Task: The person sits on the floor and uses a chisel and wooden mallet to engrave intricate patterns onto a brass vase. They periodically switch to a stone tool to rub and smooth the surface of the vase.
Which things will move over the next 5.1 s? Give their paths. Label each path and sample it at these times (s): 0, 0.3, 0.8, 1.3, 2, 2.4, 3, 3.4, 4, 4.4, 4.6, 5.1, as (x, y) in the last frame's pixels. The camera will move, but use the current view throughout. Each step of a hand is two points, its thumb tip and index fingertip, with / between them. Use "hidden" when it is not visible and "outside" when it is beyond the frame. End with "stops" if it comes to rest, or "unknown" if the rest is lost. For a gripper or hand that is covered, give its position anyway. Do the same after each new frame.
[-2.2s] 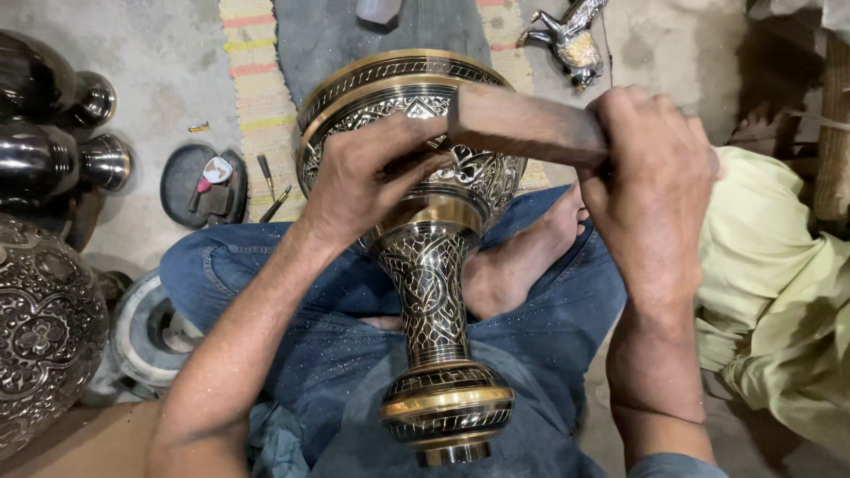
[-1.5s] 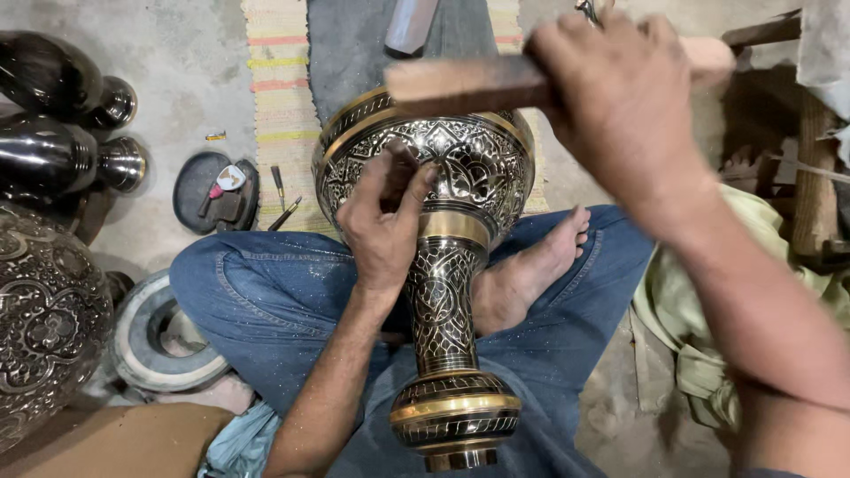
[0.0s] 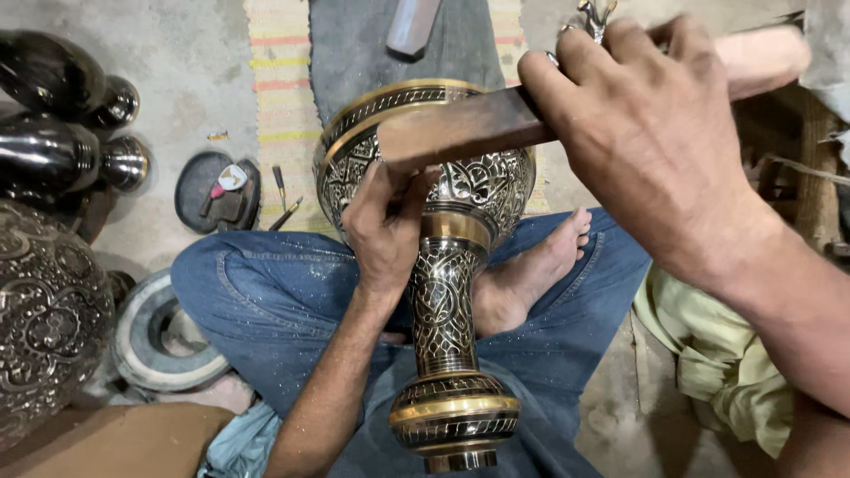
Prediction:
wooden mallet stick: (591, 101) (567, 95) (550, 94) (547, 37) (572, 80) (538, 66) (546, 78) (536, 134) (560, 93) (568, 100) (570, 72) (570, 102)
small metal chisel: hidden (411, 162) (410, 147) (416, 141) (421, 152) (421, 132) (430, 139) (445, 126) (439, 127) (439, 132) (440, 122) (441, 134)
left hand: (423, 173)/(418, 160) (426, 174)/(415, 155) (431, 168)/(416, 143) (427, 165)/(414, 136) (432, 159)/(419, 133) (433, 160)/(421, 138) (439, 167)/(425, 140) (450, 157)/(436, 119) (440, 155)/(434, 118) stops
right hand: (572, 89)/(563, 65) (552, 102)/(559, 57) (547, 98)/(560, 71) (530, 69)/(539, 33) (564, 65)/(561, 43) (546, 79)/(559, 56) (543, 115)/(562, 63) (530, 147)/(534, 119) (563, 111)/(575, 73) (562, 109)/(582, 66) (554, 102)/(577, 66) (568, 108)/(584, 77)

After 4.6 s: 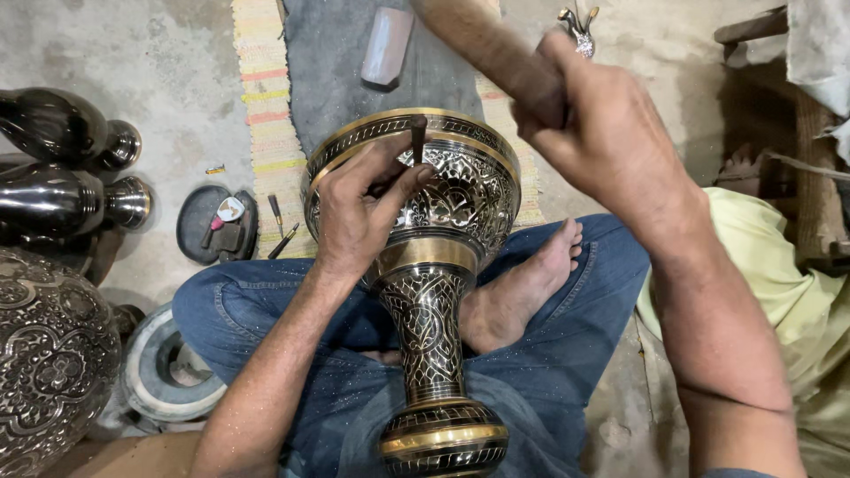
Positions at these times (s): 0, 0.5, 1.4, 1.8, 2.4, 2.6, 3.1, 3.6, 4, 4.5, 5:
wooden mallet stick: (538, 85) (542, 114) (544, 128) (548, 150) (561, 141) (554, 146) (548, 141) (553, 161) (547, 166) (554, 180) (549, 162)
small metal chisel: (417, 142) (418, 155) (422, 159) (435, 156) (438, 163) (438, 166) (439, 162) (432, 175) (437, 177) (231, 220) (298, 230)
left hand: (422, 176)/(412, 138) (417, 176)/(414, 139) (422, 182)/(414, 145) (435, 192)/(432, 152) (433, 194)/(432, 153) (432, 193)/(433, 154) (432, 191)/(432, 156) (432, 194)/(429, 157) (436, 200)/(433, 161) (258, 212)/(239, 198) (310, 233)/(297, 215)
right hand: (525, 116)/(543, 79) (543, 119)/(553, 89) (548, 138)/(557, 106) (549, 155)/(550, 135) (547, 167)/(567, 133) (551, 167)/(564, 138) (555, 178)/(552, 152) (565, 176)/(565, 133) (556, 186)/(565, 153) (524, 179)/(526, 173) (521, 168)/(524, 160)

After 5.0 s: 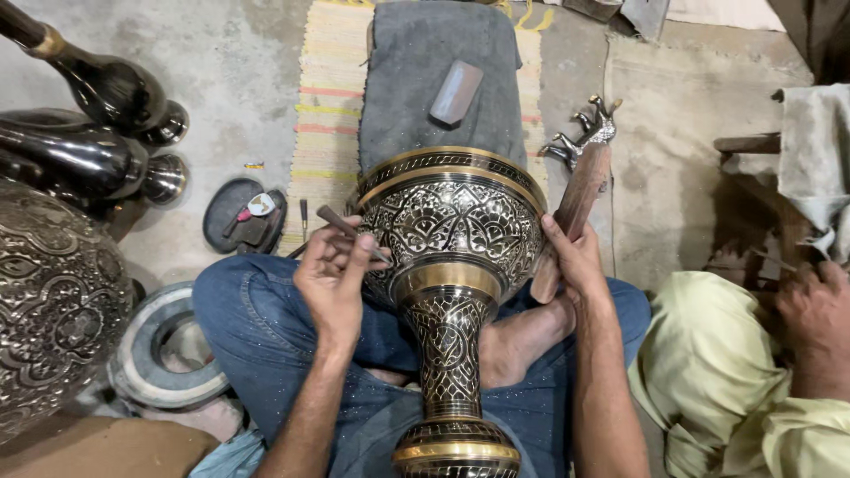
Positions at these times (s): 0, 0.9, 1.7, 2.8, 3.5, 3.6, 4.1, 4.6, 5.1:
wooden mallet stick: (571, 219) (582, 233) (582, 187) (589, 121) (603, 113) (606, 135) (591, 124) (585, 125) (594, 106)
small metal chisel: (353, 234) (428, 207) (469, 174) (468, 169) (476, 167) (478, 174) (484, 167) (485, 163) (463, 179)
left hand: (364, 238)/(355, 221) (440, 223)/(434, 195) (480, 197)/(466, 175) (475, 193)/(463, 166) (478, 195)/(470, 165) (479, 195)/(473, 164) (485, 194)/(478, 160) (480, 196)/(478, 164) (476, 189)/(457, 176)
right hand: (547, 219)/(548, 214) (552, 232)/(574, 213) (566, 202)/(574, 170) (582, 140)/(594, 106) (582, 142)/(609, 118) (596, 144)/(607, 119) (587, 147)/(601, 115) (582, 161)/(596, 123) (593, 132)/(600, 90)

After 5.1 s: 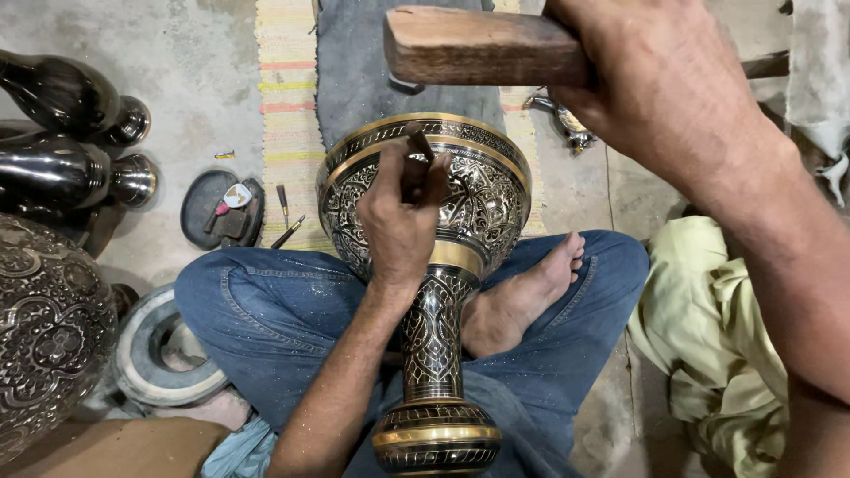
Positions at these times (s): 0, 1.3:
wooden mallet stick: (558, 50) (593, 71)
small metal chisel: (424, 149) (443, 145)
left hand: (440, 159)/(417, 146) (457, 164)/(440, 146)
right hand: (559, 82)/(562, 29) (569, 87)/(577, 52)

